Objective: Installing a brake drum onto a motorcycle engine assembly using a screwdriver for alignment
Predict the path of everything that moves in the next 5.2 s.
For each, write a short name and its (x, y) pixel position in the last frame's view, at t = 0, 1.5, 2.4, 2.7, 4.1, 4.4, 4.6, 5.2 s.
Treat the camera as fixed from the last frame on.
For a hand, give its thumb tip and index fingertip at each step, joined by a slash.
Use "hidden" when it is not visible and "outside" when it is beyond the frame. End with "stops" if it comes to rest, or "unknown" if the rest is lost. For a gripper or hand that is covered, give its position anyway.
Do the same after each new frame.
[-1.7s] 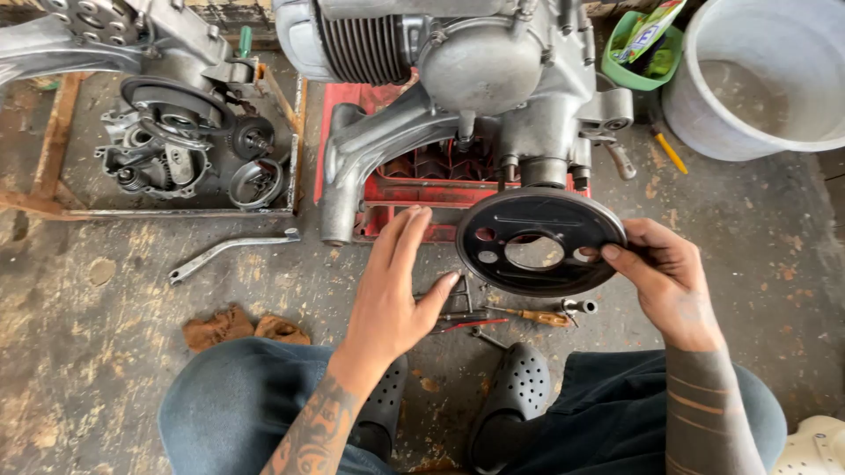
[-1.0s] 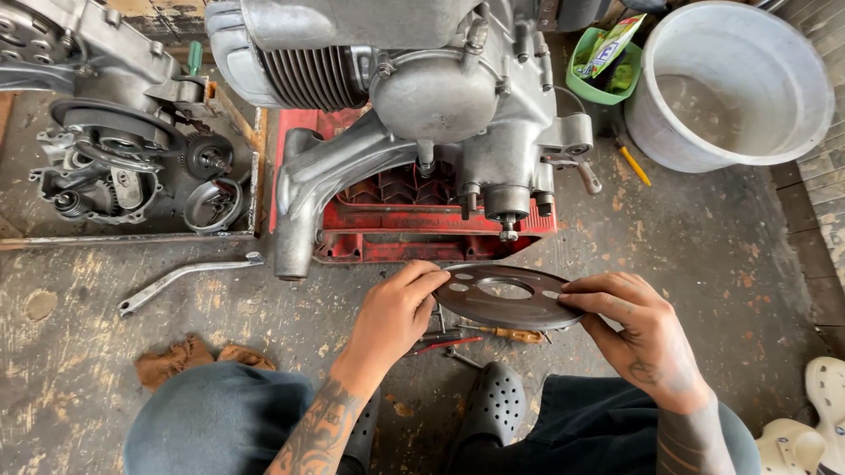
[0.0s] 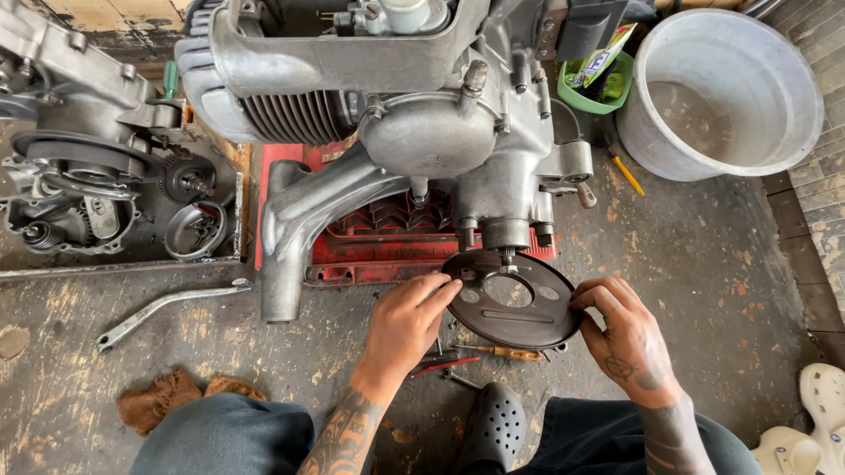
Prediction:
round black brake backing plate: (512, 298) (512, 287) (506, 283) (509, 283) (514, 289) (513, 287) (515, 285) (517, 279)
left hand: (441, 302)/(456, 282) (444, 282)/(454, 267) (439, 274)/(448, 261) (439, 273)/(449, 261) (449, 282)/(458, 267) (447, 283)/(455, 263) (447, 282)/(455, 264) (448, 272)/(454, 255)
right hand: (581, 320)/(578, 308) (580, 306)/(581, 299) (573, 296)/(575, 293) (574, 298)/(576, 292) (582, 311)/(583, 308) (577, 309)/(581, 304) (575, 304)/(582, 298) (576, 293)/(581, 281)

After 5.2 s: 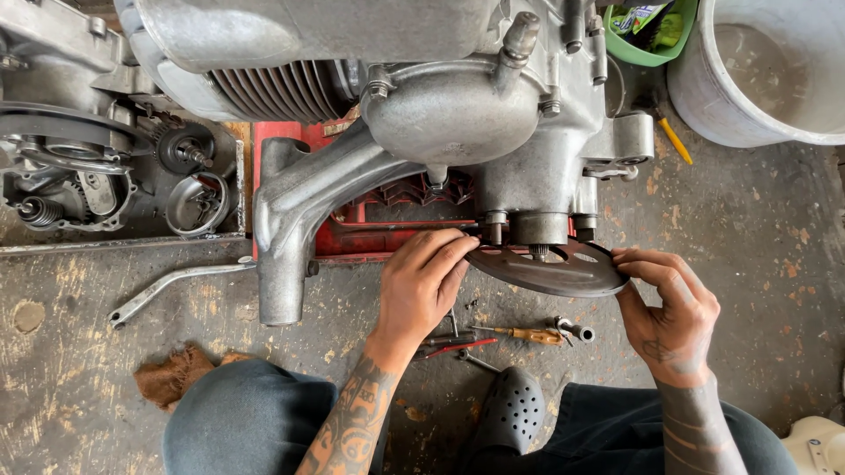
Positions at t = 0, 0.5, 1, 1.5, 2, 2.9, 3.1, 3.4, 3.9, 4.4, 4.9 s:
round black brake backing plate: (547, 267) (551, 272) (548, 268) (547, 267) (558, 258) (544, 246) (545, 254) (545, 271) (544, 255) (538, 241) (541, 222)
left hand: (467, 257)/(474, 239) (469, 262)/(476, 249) (465, 258)/(475, 239) (466, 256)/(478, 242) (476, 263)/(485, 248) (461, 251)/(474, 236) (456, 254)/(473, 239) (458, 254)/(481, 249) (456, 249)/(472, 240) (460, 239)/(462, 225) (470, 226)/(468, 214)
right hand: (615, 280)/(624, 269) (618, 286)/(626, 279) (620, 280)/(622, 274) (620, 282)/(621, 271) (627, 265)/(633, 249) (611, 246)/(612, 234) (614, 254)/(614, 242) (618, 267)/(609, 259) (614, 244)/(605, 235) (610, 233)/(604, 225) (602, 232)/(600, 224)

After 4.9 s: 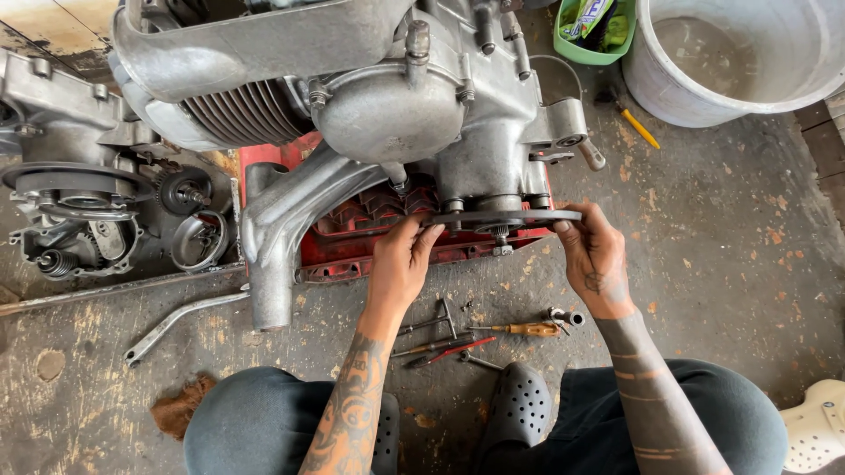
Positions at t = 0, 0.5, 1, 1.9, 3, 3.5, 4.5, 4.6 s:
round black brake backing plate: (504, 218) (501, 215) (499, 218) (500, 227) (496, 211) (498, 198) (499, 185) (499, 186)
left hand: (439, 227)/(438, 219) (439, 225)/(427, 220) (438, 230)/(426, 231) (438, 241)/(428, 240) (443, 226)/(429, 229) (440, 215)/(427, 210) stops
right hand: (561, 220)/(560, 214) (559, 219)/(557, 214) (559, 216)/(552, 204) (560, 210)/(558, 190) (555, 208)/(555, 195) (557, 199)/(557, 188) (556, 185)/(564, 177) (556, 188)/(564, 180)

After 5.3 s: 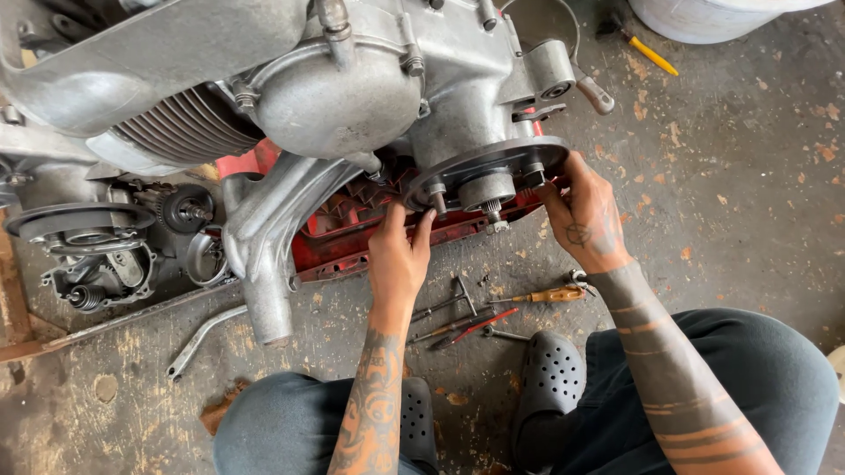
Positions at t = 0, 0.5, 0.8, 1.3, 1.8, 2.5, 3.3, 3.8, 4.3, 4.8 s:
round black brake backing plate: (487, 168) (486, 187) (486, 190) (484, 170) (485, 167) (483, 164) (482, 164) (484, 161) (484, 167) (477, 176)
left hand: (431, 215)/(415, 207) (427, 209)/(417, 209) (419, 212)/(420, 194) (413, 202)/(407, 176) (415, 203)/(412, 178) (415, 202)/(417, 186) (420, 202)/(418, 184) (419, 197)/(413, 170) (428, 203)/(420, 182) (418, 220)/(398, 191)
right hand: (541, 181)/(544, 168) (545, 182)/(543, 160) (548, 171)/(537, 154) (548, 163)/(542, 174) (546, 163)/(537, 164) (544, 161)/(541, 173) (546, 162)/(535, 158) (545, 158)/(535, 155) (542, 159)/(537, 166) (545, 173)/(547, 155)

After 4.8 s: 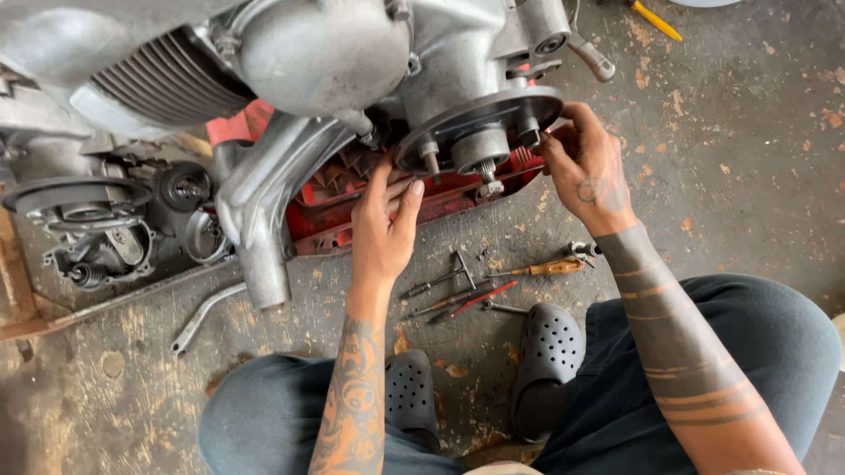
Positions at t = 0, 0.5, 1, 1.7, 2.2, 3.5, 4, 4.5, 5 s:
small screw: hidden hidden hidden hidden hidden (368, 280) (356, 296) (322, 304) hidden
left hand: (417, 184)/(396, 157) (399, 195)/(371, 159) (384, 235)/(353, 192) (397, 258)/(382, 218) (383, 262)/(373, 227) (361, 307)/(358, 292) (341, 314)/(342, 307) (326, 312)/(326, 305) (318, 305)/(322, 298)
right hand: (547, 135)/(550, 117) (539, 195)/(548, 189) (503, 269)/(503, 262) (500, 264)/(503, 260) (503, 262)/(503, 259) (382, 269)/(379, 272) (377, 280)/(378, 285) (481, 294)/(472, 278) (474, 286)/(468, 281)

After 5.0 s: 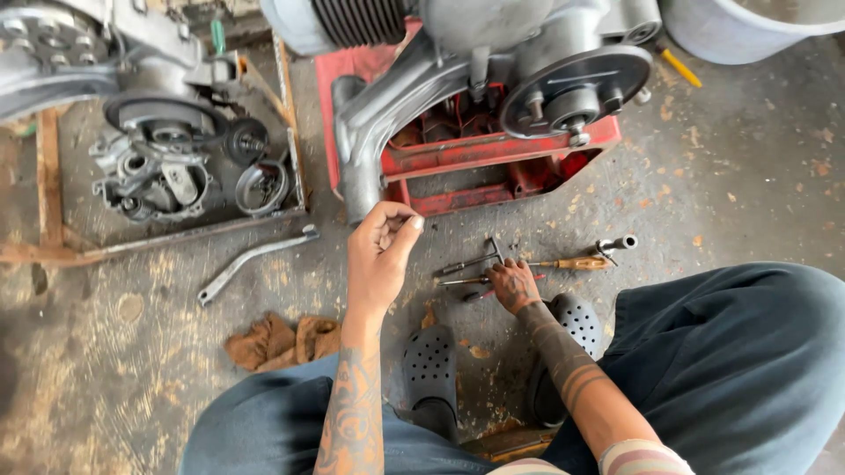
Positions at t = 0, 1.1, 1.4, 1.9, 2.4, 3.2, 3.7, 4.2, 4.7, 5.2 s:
dark-handled screwdriver: (486, 278) (559, 201) (565, 199) (549, 199) (547, 196) (546, 202) (552, 197) (570, 200) (587, 174) (589, 161)
small screw: hidden hidden hidden (480, 168) (480, 166) (478, 170) (485, 167) (521, 149) (546, 115) (543, 116)
left hand: (417, 222)/(418, 219) (456, 155)/(459, 157) (460, 158)/(464, 159) (474, 160)/(477, 164) (474, 163)/(476, 166) (475, 169)/(477, 172) (484, 165)/(485, 167) (524, 164)/(518, 152) (551, 161)/(539, 118) (545, 154)/(537, 118)
right hand: (495, 280)/(489, 276) (544, 239)/(533, 238) (549, 240)/(542, 238) (539, 245)/(538, 239) (541, 244)/(540, 238) (533, 252)/(546, 241) (534, 247)/(543, 243) (543, 240)/(544, 244) (549, 215)/(551, 221) (547, 203)/(548, 212)

